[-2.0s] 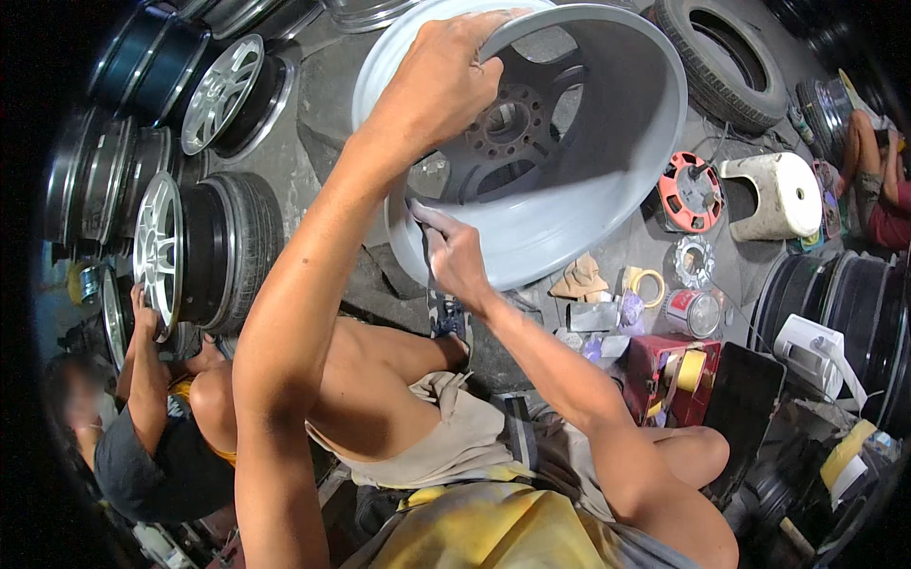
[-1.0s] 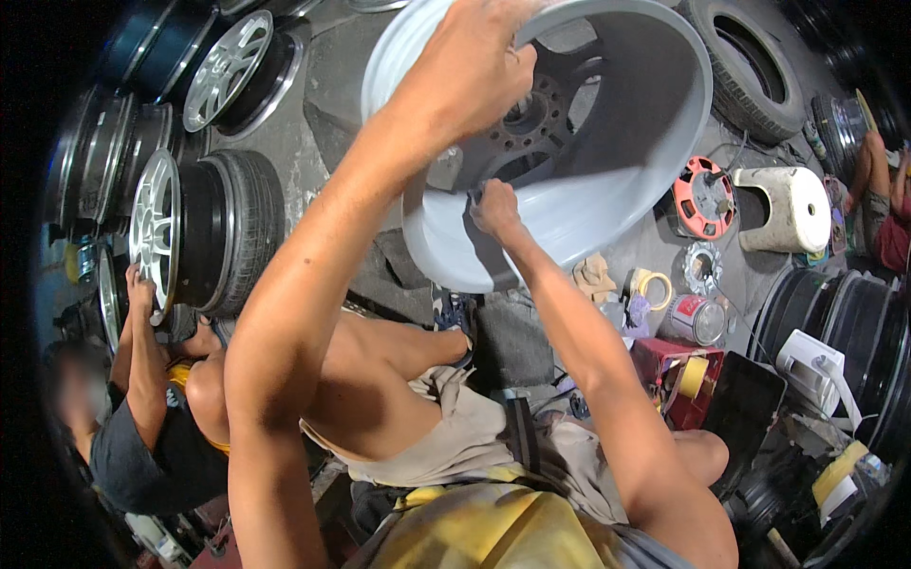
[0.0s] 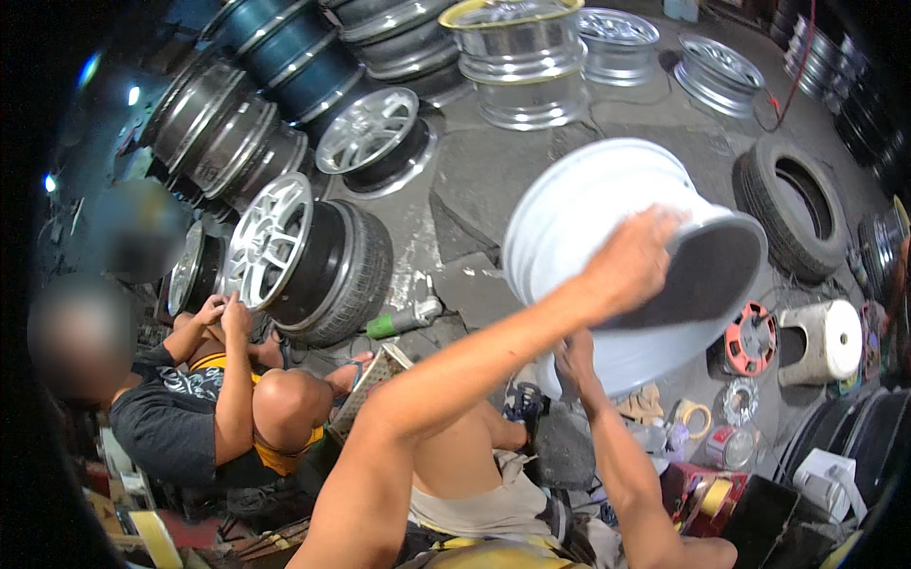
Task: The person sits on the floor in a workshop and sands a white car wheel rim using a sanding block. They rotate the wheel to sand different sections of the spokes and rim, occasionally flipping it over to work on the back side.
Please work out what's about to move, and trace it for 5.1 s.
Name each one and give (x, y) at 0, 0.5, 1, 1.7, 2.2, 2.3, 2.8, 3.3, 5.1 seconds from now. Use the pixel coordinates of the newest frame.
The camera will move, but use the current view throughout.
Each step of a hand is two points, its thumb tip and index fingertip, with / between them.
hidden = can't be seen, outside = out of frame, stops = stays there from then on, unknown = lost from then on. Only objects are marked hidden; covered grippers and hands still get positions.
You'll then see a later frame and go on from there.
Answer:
white car wheel rim: (633, 263) (647, 315) (654, 315) (654, 315) (654, 315) (654, 315) (654, 315) (654, 315) (647, 272)
left hand: (661, 253)/(686, 215) (700, 412)/(738, 363) (217, 128)/(206, 136) (152, 206)/(148, 204) (146, 214)/(147, 215) (146, 215)/(147, 217) (151, 217)/(151, 219) (161, 212)/(166, 218) (669, 221)/(681, 191)
right hand: (556, 335)/(555, 326) (592, 422)/(602, 409) (609, 419)/(619, 427) (625, 413)/(629, 419) (631, 412)/(634, 413) (629, 413)/(630, 416) (620, 421)/(621, 431) (621, 420)/(620, 424) (554, 363)/(554, 334)

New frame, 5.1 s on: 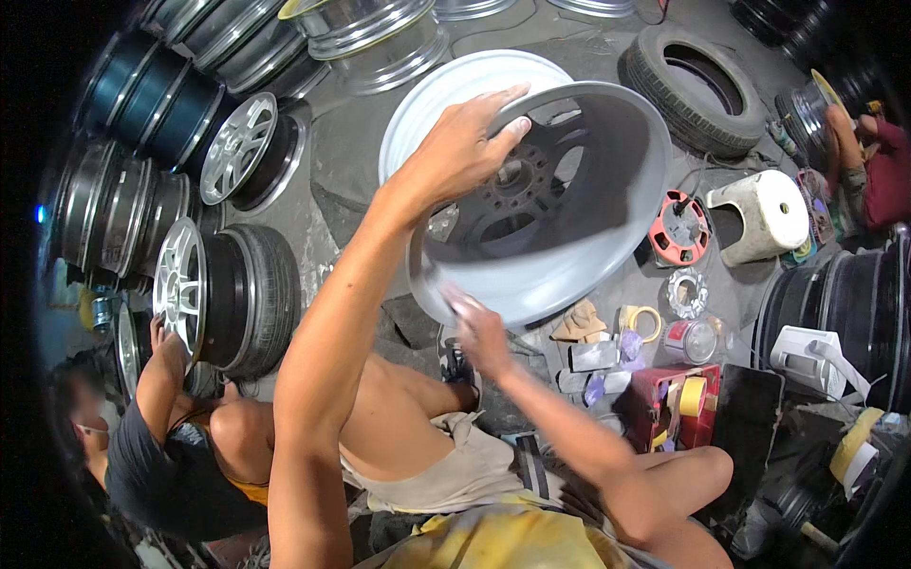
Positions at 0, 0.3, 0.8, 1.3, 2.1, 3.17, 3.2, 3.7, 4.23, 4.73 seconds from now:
white car wheel rim: (530, 188) (527, 186) (517, 188) (528, 187) (558, 224) (556, 229) (552, 228) (516, 193) (503, 187) (514, 181)
purple sanding block: (441, 286) (591, 242) (561, 257) (466, 280) (528, 378) (580, 378) (578, 380) (496, 325) (429, 267) (504, 271)
left hand: (518, 126)/(528, 91) (522, 108)/(525, 92) (505, 125)/(505, 103) (535, 130)/(533, 106) (441, 211)/(422, 231) (659, 288)/(687, 236) (659, 276)/(685, 226) (518, 133)/(528, 93) (461, 135)/(489, 77) (493, 143)/(516, 87)
right hand: (454, 313)/(443, 283) (596, 262)/(588, 241) (567, 267)/(559, 259) (474, 296)/(464, 277) (551, 374)/(544, 364) (567, 382)/(558, 370) (569, 377)/(558, 366) (510, 343)/(490, 322) (445, 289)/(434, 276) (501, 267)/(498, 262)

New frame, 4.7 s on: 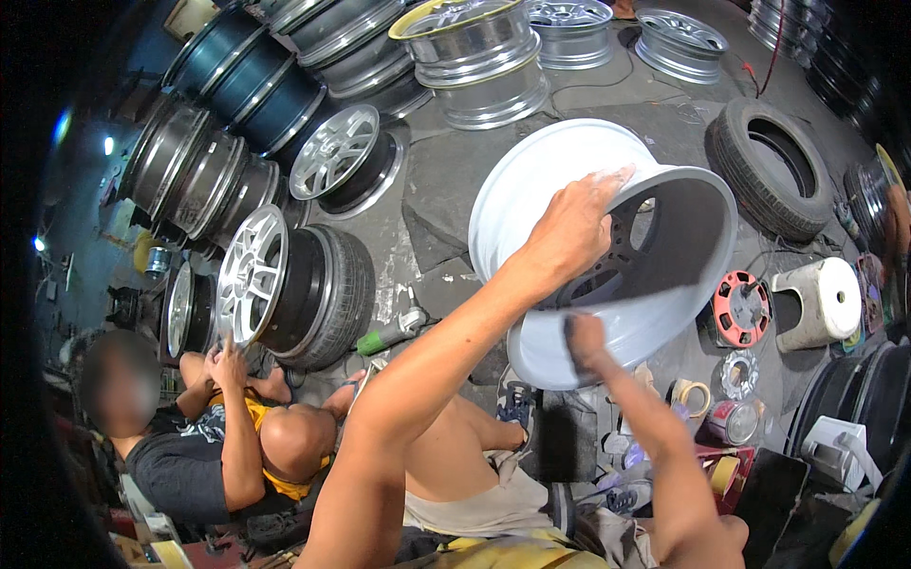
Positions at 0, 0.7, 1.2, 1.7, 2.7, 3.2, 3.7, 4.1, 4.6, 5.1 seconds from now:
white car wheel rim: (604, 249) (604, 256) (609, 258) (603, 260) (598, 260) (618, 262) (619, 264) (615, 266) (630, 267) (610, 265)
purple sanding block: (575, 327) (601, 251) (608, 256) (599, 243) (603, 254) (612, 270) (605, 240) (624, 265) (606, 251) (600, 261)
right hand: (573, 323)/(571, 318) (594, 268)/(592, 267) (594, 261)/(589, 248) (579, 249)/(573, 233) (598, 275)/(601, 276) (606, 239)/(602, 232) (601, 265)/(599, 257) (615, 260)/(603, 256) (594, 238)/(588, 230) (587, 266)/(584, 243)

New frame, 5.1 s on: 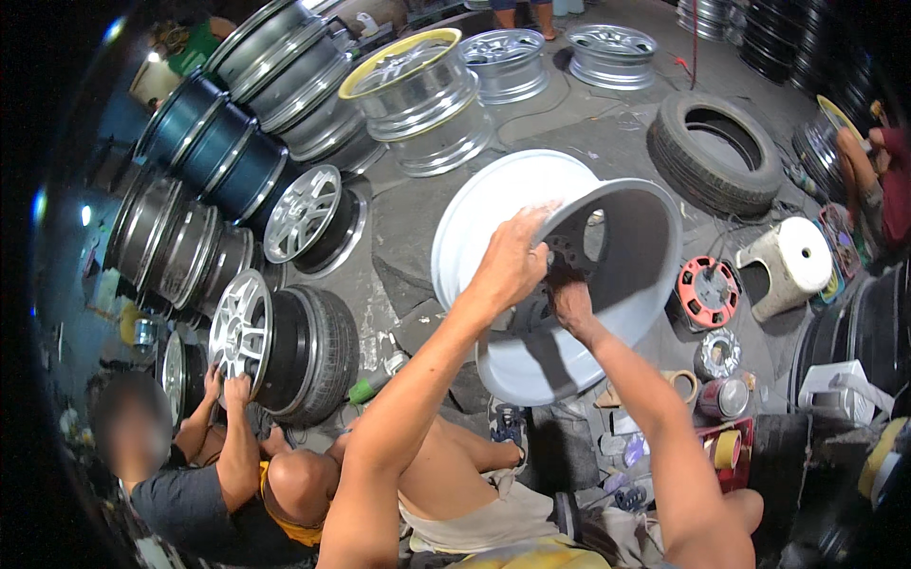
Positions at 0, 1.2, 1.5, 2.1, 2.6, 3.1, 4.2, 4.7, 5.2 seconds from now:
white car wheel rim: (558, 273) (559, 275) (561, 274) (559, 270) (564, 281) (569, 291) (598, 311) (599, 333) (581, 379)
purple sanding block: (561, 276) (531, 289) (589, 245) (583, 269) (520, 373) (556, 403) (562, 432) (592, 440) (660, 430)
left hand: (534, 242)/(555, 197) (532, 243)/(553, 200) (538, 243)/(559, 200) (530, 246)/(549, 203) (588, 247)/(585, 216) (641, 286)/(642, 255) (479, 296)/(479, 293) (511, 304)/(506, 309) (676, 373)/(668, 314)
right hand: (550, 282)/(544, 262) (533, 283)/(535, 283) (580, 244)/(583, 238) (577, 258)/(578, 251) (536, 385)/(523, 369) (559, 408)/(557, 397) (559, 438)/(565, 434) (585, 433)/(599, 445) (655, 431)/(650, 426)

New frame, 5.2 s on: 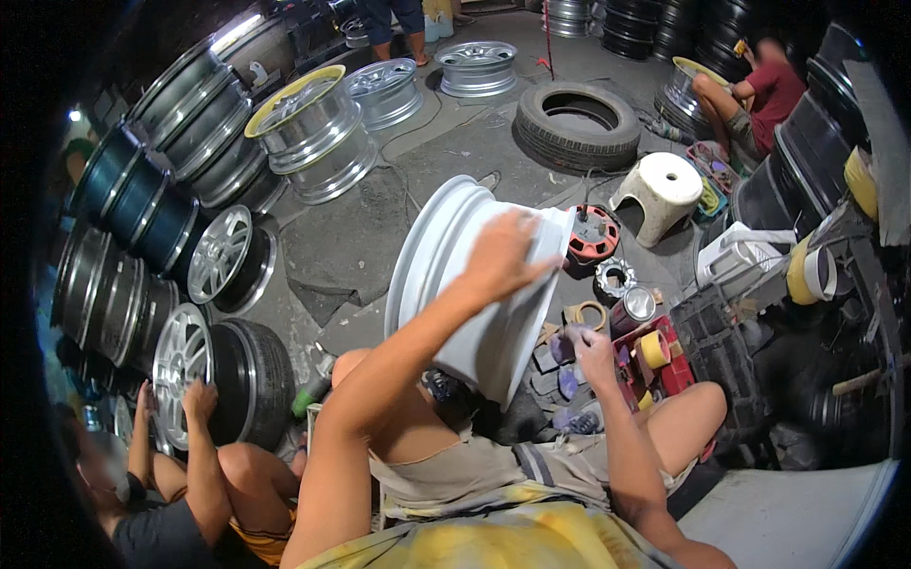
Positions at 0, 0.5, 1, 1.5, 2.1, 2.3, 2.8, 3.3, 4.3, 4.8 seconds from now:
white car wheel rim: (480, 287) (456, 275) (434, 246) (425, 238) stops
purple sanding block: (575, 334) (503, 352) (458, 358) (388, 343) (403, 343) (468, 314) (442, 330) (444, 334) (447, 325) (444, 323)
left hand: (554, 256)/(532, 218) (501, 230)/(499, 206) (434, 195)/(432, 181) (420, 193)/(416, 182) (422, 189)/(417, 178) (425, 190)/(421, 178) stops
right hand: (570, 333)/(565, 335) (501, 355)/(500, 337) (470, 359)/(452, 347) (405, 357)/(390, 345) (426, 350)/(411, 341) (467, 326)/(461, 326) (439, 331)/(442, 330) (441, 331)/(444, 331) (456, 328)/(452, 327) (445, 332)/(439, 330)

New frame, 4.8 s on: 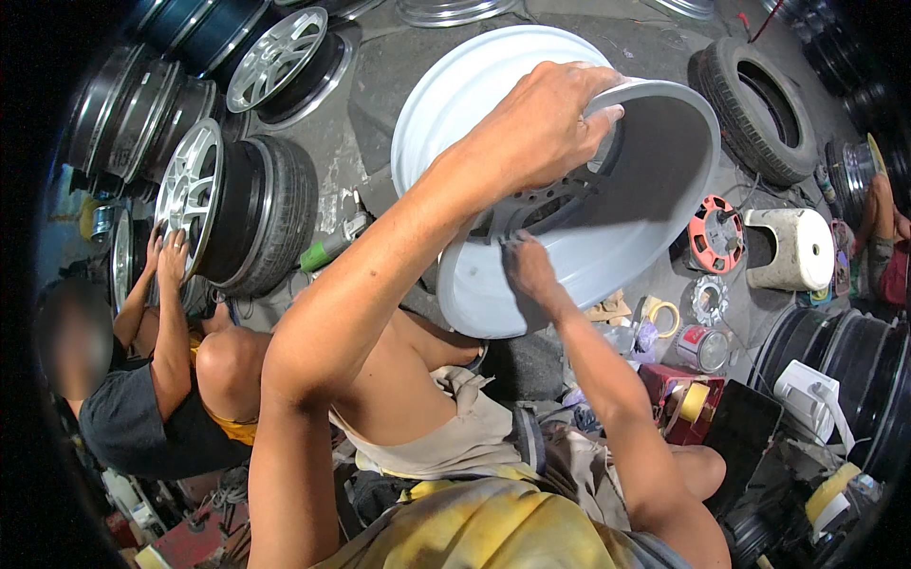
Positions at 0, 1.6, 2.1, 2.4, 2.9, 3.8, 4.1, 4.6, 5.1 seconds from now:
white car wheel rim: (557, 179) (561, 183) (561, 188) (564, 196) (603, 211) (630, 251) (619, 241) (648, 257) (624, 303)
purple sanding block: (514, 242) (636, 188) (476, 280) (654, 213) (711, 196) (560, 358) (550, 352) (597, 368) (594, 398)
left hand: (615, 114)/(613, 88) (620, 108)/(620, 82) (654, 113)/(644, 90) (651, 131)/(647, 103) (706, 184)/(704, 155) (643, 342)/(677, 283) (527, 238)/(490, 187) (533, 195)/(515, 194) (702, 339)/(735, 287)
right hand: (509, 253)/(504, 246) (625, 220)/(629, 218) (509, 287)/(496, 269) (650, 245)/(640, 223) (714, 226)/(708, 201) (547, 360)/(558, 353) (537, 347)/(554, 358) (584, 363)/(590, 363) (589, 397)/(587, 384)

